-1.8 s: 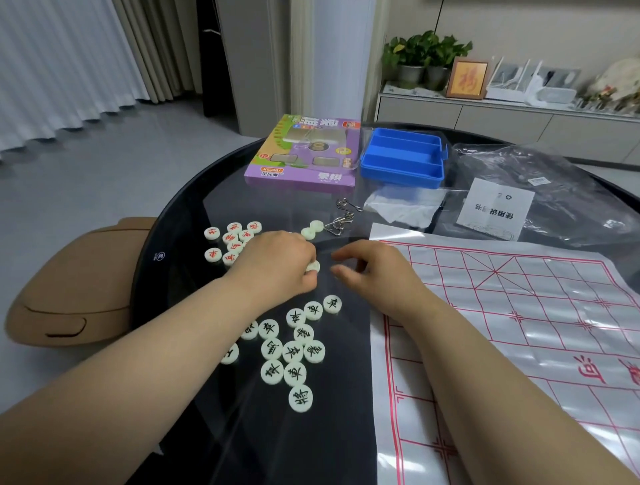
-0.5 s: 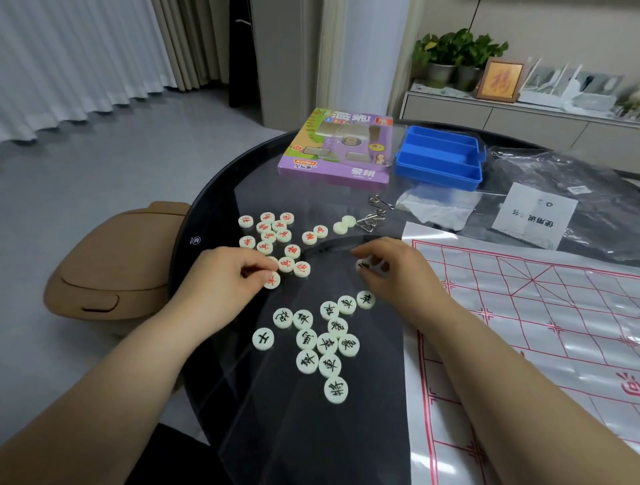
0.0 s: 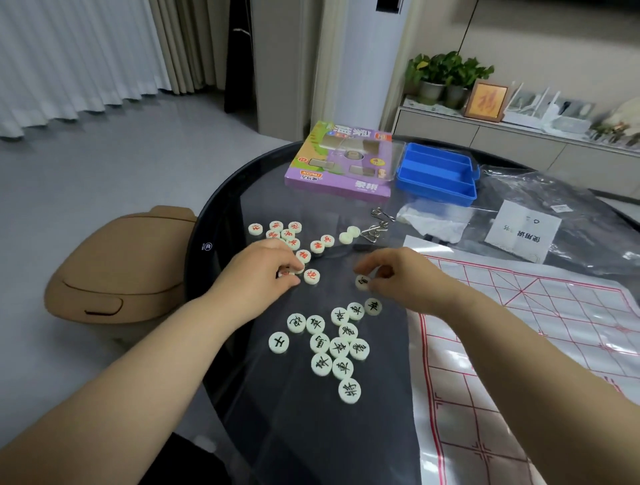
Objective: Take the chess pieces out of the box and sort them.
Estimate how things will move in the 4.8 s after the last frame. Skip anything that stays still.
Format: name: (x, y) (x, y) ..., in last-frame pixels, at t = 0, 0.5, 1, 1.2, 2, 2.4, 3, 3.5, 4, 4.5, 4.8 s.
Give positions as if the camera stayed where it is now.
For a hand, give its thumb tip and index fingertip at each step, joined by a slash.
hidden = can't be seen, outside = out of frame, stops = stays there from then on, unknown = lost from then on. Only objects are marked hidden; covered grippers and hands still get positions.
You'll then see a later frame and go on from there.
plastic chessboard sheet with red grid: (560, 375) (560, 375) (560, 375) (560, 375) (560, 375) (560, 375) (560, 375) (560, 375) (579, 381) (547, 355) (553, 358)
black horse chess piece: (362, 283) (344, 303) stops
round chess piece, black character: (346, 238) (346, 238) (346, 240) (350, 242) (282, 292) (292, 300) hidden hidden hidden hidden hidden
black advisor chess piece: (354, 231) (354, 231) (378, 213) (382, 252) (373, 280) (368, 290) (361, 306) stops
left hand: (299, 273)/(303, 260) (294, 249)/(302, 238) (353, 228)/(356, 215) (354, 229)/(355, 226) (286, 282)/(295, 275) (290, 289)/(304, 284) (357, 359)/(360, 275) (364, 372)/(341, 264) (396, 407)/(375, 280) (353, 345)/(341, 277) (336, 292)/(334, 262)
right hand: (363, 273)/(347, 264) (364, 228)/(346, 213) (379, 210)/(373, 201) (375, 250)/(370, 242) (364, 277)/(351, 266) (369, 272)/(352, 260) (371, 259)/(352, 256) (363, 293)/(338, 278) (506, 432)/(452, 318) (431, 338)/(438, 297) (448, 351)/(436, 294)

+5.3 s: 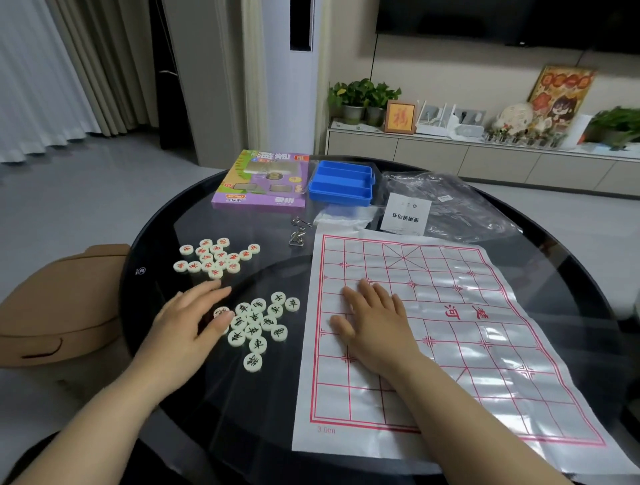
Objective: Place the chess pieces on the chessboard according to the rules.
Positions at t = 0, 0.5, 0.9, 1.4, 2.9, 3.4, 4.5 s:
plastic chessboard sheet with red grid: (428, 310) (399, 301) stops
black soldier chess piece: hidden hidden hidden (271, 310) (333, 329) (337, 331) (320, 317)
black advisor chess piece: (222, 314) (185, 332) stops
left hand: (230, 305)/(233, 278) (208, 341)/(207, 313) (205, 339)/(208, 308) (193, 346)/(209, 311) (321, 377)/(333, 377) (323, 384)/(332, 380) (310, 383)/(323, 379)
right hand: (329, 310)/(338, 280) (272, 337)/(276, 306) (263, 336)/(270, 309) (255, 313)/(241, 301) (331, 343)/(328, 338) (330, 336)/(322, 315) (308, 320)/(311, 287)

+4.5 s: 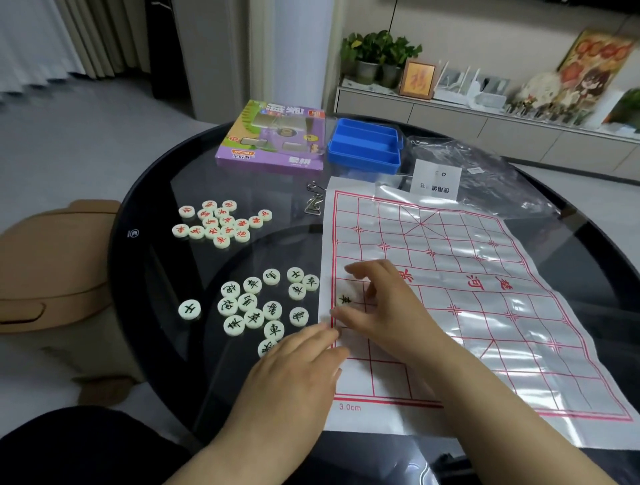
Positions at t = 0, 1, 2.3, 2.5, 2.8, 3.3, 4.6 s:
black horse chess piece: (271, 276) (271, 276) (300, 272) (348, 327) stops
black advisor chess piece: (295, 274) (295, 274) (335, 260) (390, 288) hidden hidden (378, 308)
black soldier chess piece: (311, 283) (311, 283) (337, 264) hidden hidden hidden hidden
black chariot chess piece: hidden hidden hidden hidden hidden (241, 289) (370, 356)
round chess piece, black character: (299, 317) (299, 317) (299, 317) (299, 317) (299, 317) (290, 294) (420, 317)
left hand: (337, 375)/(349, 369) (280, 336)/(273, 286) (306, 268)/(314, 243) (362, 314)/(365, 293) (307, 308)/(304, 262) (265, 283)/(272, 252) (391, 346)/(397, 295)
right hand: (332, 301)/(336, 263) (332, 303)/(325, 281) (319, 271)/(310, 267) (371, 298)/(368, 299) (340, 298)/(330, 269) (284, 289)/(265, 271) (411, 313)/(398, 293)

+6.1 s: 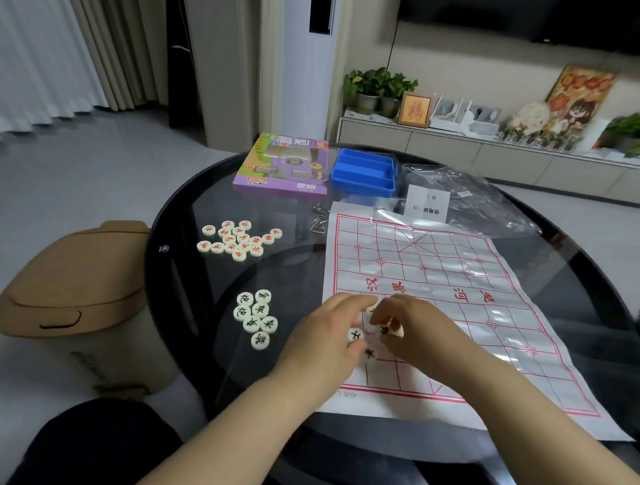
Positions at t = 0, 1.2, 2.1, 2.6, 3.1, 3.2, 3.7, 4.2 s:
black advisor chess piece: (355, 335) hidden (370, 335) stops
black general chess piece: (260, 340) (245, 326) (266, 330) (266, 330) (266, 330) (266, 330) (253, 317) (251, 317)
black cannon chess piece: hidden hidden (252, 306) (252, 306) (252, 306) (252, 306) (246, 307) (237, 314)
round chess piece, black character: hidden hidden (267, 294) (267, 294) (267, 294) (267, 294) (277, 301) (277, 307)
left hand: (365, 324)/(382, 280) (263, 320)/(249, 279) (244, 309)/(246, 292) (390, 291)/(392, 273) (277, 295)/(275, 259) (275, 309)/(264, 269) (263, 313)/(255, 282) (257, 322)/(247, 298)
right hand: (378, 323)/(360, 312) (269, 314)/(246, 288) (375, 283)/(361, 278) (415, 305)/(391, 294) (333, 297)/(317, 280) (300, 299)/(279, 276) (269, 297)/(251, 283) (261, 309)/(254, 304)

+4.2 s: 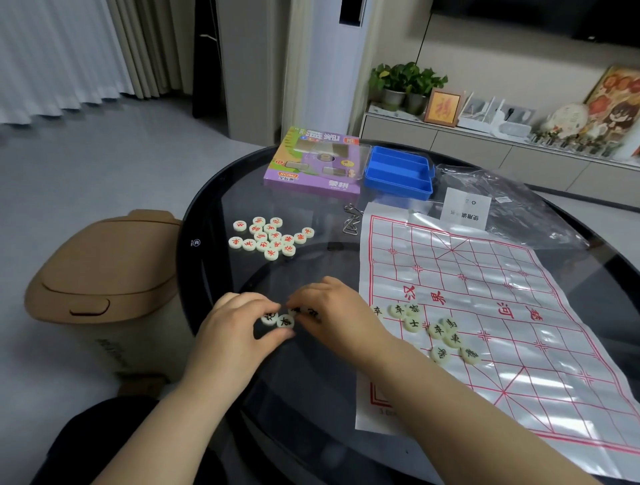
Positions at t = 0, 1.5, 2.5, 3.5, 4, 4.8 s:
black general chess piece: (285, 321) (467, 367) (473, 381) stops
black cannon chess piece: (270, 317) (446, 363) (452, 383) stops
round chess piece, black character: (311, 312) (466, 321) hidden hidden hidden hidden
round chess piece, red character: (308, 232) (308, 232) (308, 232) hidden hidden (412, 286)
left hand: (291, 327)/(281, 300) (483, 360)/(479, 335) (319, 278)/(323, 270) (275, 287)/(278, 257) (288, 252)/(281, 217) (309, 260)/(316, 257)
right hand: (296, 313)/(287, 307) (473, 321)/(458, 298) (439, 297)/(424, 281) (301, 242)/(289, 236) (293, 244)/(285, 234) (405, 274)/(388, 271)

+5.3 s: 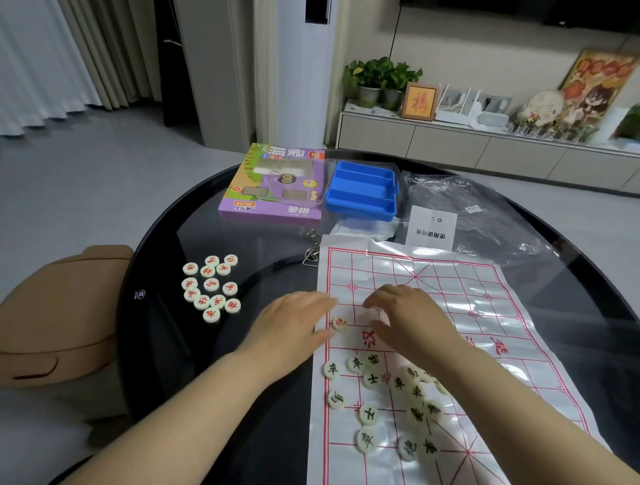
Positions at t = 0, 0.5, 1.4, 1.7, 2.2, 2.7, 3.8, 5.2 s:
round chess piece, red character: hidden hidden (244, 284) (257, 287) (279, 291) (274, 294) hidden hidden
round chess piece, red character: (211, 314) (211, 314) (211, 314) (211, 314) (210, 337) (216, 340) (340, 322) (350, 312)
left hand: (336, 315)/(342, 278) (228, 332)/(228, 307) (207, 354)/(204, 325) (197, 358)/(203, 327) (211, 356)/(225, 331) (214, 358)/(226, 343) (345, 308)/(356, 293) (343, 305)/(349, 281)
right hand: (366, 308)/(352, 292) (239, 282)/(209, 253) (255, 286)/(247, 279) (239, 282)/(236, 279) (283, 288)/(275, 275) (272, 285)/(266, 284) (399, 320)/(386, 307) (385, 306)/(371, 290)

